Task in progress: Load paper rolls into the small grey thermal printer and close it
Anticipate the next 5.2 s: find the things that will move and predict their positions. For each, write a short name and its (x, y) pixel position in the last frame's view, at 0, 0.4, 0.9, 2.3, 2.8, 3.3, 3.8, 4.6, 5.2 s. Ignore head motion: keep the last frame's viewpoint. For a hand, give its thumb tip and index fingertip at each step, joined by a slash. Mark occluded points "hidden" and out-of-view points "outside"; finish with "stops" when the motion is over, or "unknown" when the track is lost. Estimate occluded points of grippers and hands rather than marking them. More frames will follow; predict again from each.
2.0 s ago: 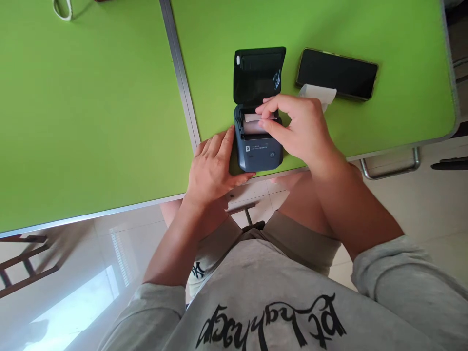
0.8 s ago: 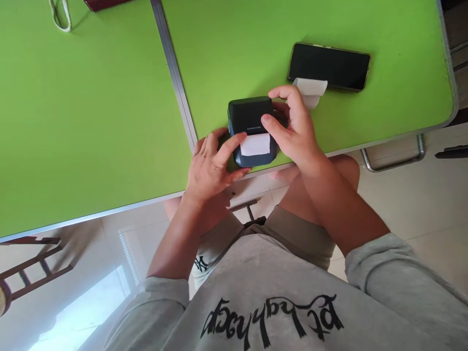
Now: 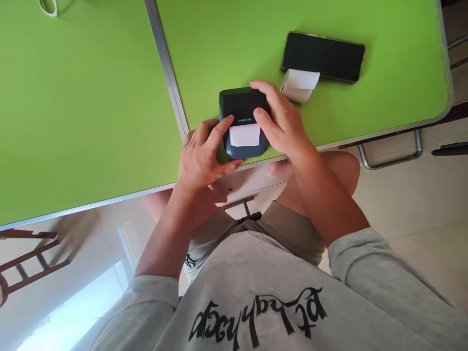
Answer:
thin paper roll with wide black core: (245, 136) (245, 136) (245, 136) (245, 136) (245, 136) (245, 136) (318, 72) (340, 93) (341, 92)
thicker paper roll with small core: (300, 86) (300, 86) (300, 86) (300, 86) (300, 86) (300, 86) (300, 86) (300, 86) (286, 103)
left hand: (245, 163)/(230, 117) (245, 163)/(228, 117) (245, 162)/(222, 110) (246, 159)/(223, 117) stops
right hand: (252, 112)/(244, 88) (251, 110)/(241, 89) (250, 111)/(241, 89) (250, 109)/(250, 88) (248, 116)/(253, 87) (251, 102)/(243, 98) (312, 81)/(281, 48) (336, 100)/(356, 59) (296, 82)/(291, 68)

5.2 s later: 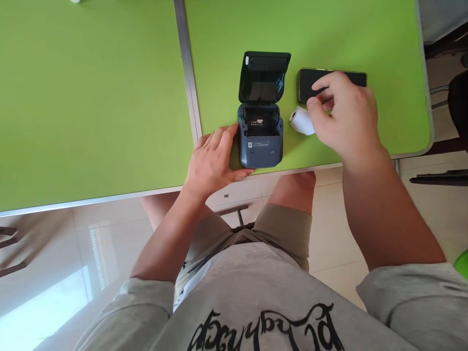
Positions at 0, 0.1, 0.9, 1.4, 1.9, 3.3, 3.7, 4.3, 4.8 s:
thicker paper roll with small core: (302, 121) (301, 127) (321, 133) (326, 133) (322, 141) (263, 134) (265, 146) stops
left hand: (254, 172)/(237, 127) (256, 172)/(238, 127) (256, 171)/(237, 127) (256, 171)/(237, 126) (255, 171)/(237, 126) (251, 170)/(253, 136) (249, 170)/(251, 140) (251, 171)/(248, 130) (255, 170)/(236, 121)
right hand: (311, 103)/(306, 91) (313, 110)/(305, 94) (319, 137)/(322, 120) (332, 125)/(329, 124) (326, 131)/(322, 127) (278, 124)/(282, 109) (298, 87)/(304, 73) (260, 130)/(271, 100) (290, 112)/(275, 100)

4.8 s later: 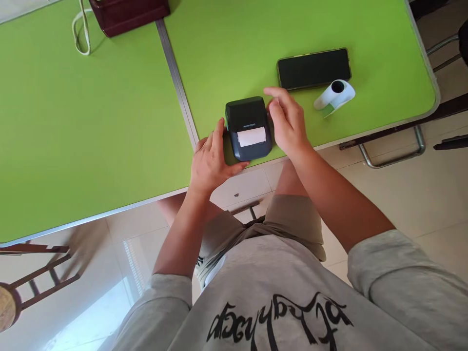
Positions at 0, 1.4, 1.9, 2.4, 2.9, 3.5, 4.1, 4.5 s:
thin paper roll with wide black core: (334, 95) (334, 95) (334, 95) (334, 95) (334, 95) (334, 95) (291, 95) (246, 109)
thicker paper roll with small core: (252, 137) (252, 137) (252, 137) (251, 127) (297, 96) (285, 102) stops
right hand: (270, 102)/(258, 94) (250, 122)/(259, 97) (251, 88)/(256, 93) (259, 126)/(244, 111) (273, 109)/(285, 101) (327, 97)/(343, 60) (289, 115)/(300, 63) (247, 114)/(233, 102)

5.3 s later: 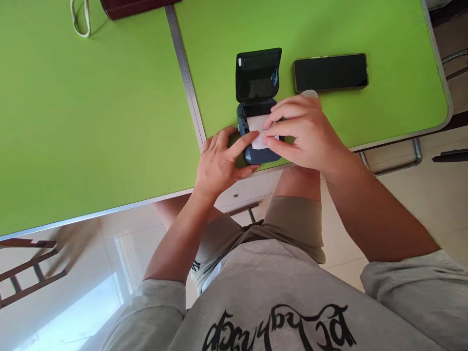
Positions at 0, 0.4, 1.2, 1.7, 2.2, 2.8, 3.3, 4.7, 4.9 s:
thin paper roll with wide black core: (260, 130) (263, 133) (268, 139) (268, 139) (268, 139) (268, 139) (268, 139) (263, 121) (261, 121)
left hand: (257, 165)/(252, 132) (257, 165)/(252, 138) (257, 163)/(249, 124) (259, 164)/(243, 121) (259, 163)/(238, 122) (259, 164)/(237, 124) (259, 166)/(234, 125) (259, 165)/(238, 126) (259, 164)/(239, 127)
right hand: (263, 135)/(262, 142) (279, 93)/(262, 56) (264, 114)/(287, 141) (268, 116)/(287, 139) (278, 113)/(292, 143) (271, 121)/(291, 142) (277, 90)/(281, 95) (273, 122)/(268, 116) (265, 122)/(264, 117)

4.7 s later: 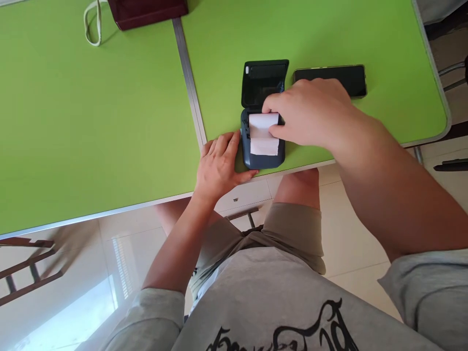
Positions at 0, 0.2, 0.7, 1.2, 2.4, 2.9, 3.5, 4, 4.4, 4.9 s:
thin paper roll with wide black core: (263, 129) (262, 128) (261, 124) (265, 117) (339, 109) (349, 109) stops
thicker paper roll with small core: (302, 112) (302, 112) (302, 112) (302, 112) (302, 112) (299, 109) (293, 121) (291, 118) (292, 120) (298, 114)
right hand: (273, 129)/(269, 123) (265, 129)/(264, 124) (260, 126)/(262, 125) (270, 119)/(268, 107) (328, 127)/(345, 91) (281, 122)/(296, 97) (286, 133)/(284, 111) (286, 133)/(288, 106) (287, 135)/(285, 104) (285, 125)/(289, 107)

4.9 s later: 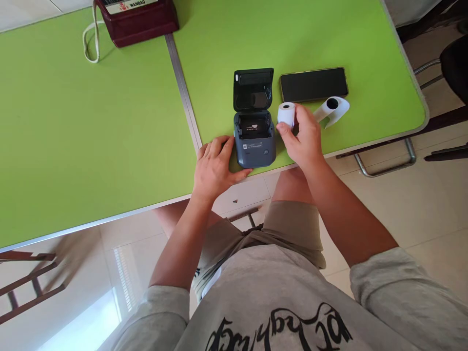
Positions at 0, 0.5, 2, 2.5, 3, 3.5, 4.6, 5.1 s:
thicker paper roll with small core: (286, 115) (280, 118) (251, 127) (253, 135) (256, 139) (255, 143) (259, 147) (259, 147)
left hand: (249, 169)/(235, 139) (250, 170)/(236, 139) (251, 170)/(233, 139) (252, 169)/(241, 136) (248, 168)/(247, 147) (249, 168)/(246, 148) (143, 69)/(135, 77) (169, 83)/(155, 83)
right hand: (275, 126)/(278, 109) (275, 127)/(279, 108) (255, 121)/(251, 114) (259, 148)/(255, 146) (275, 115)/(280, 82) (286, 111)/(285, 78) (262, 116)/(264, 111) (264, 122)/(264, 114)

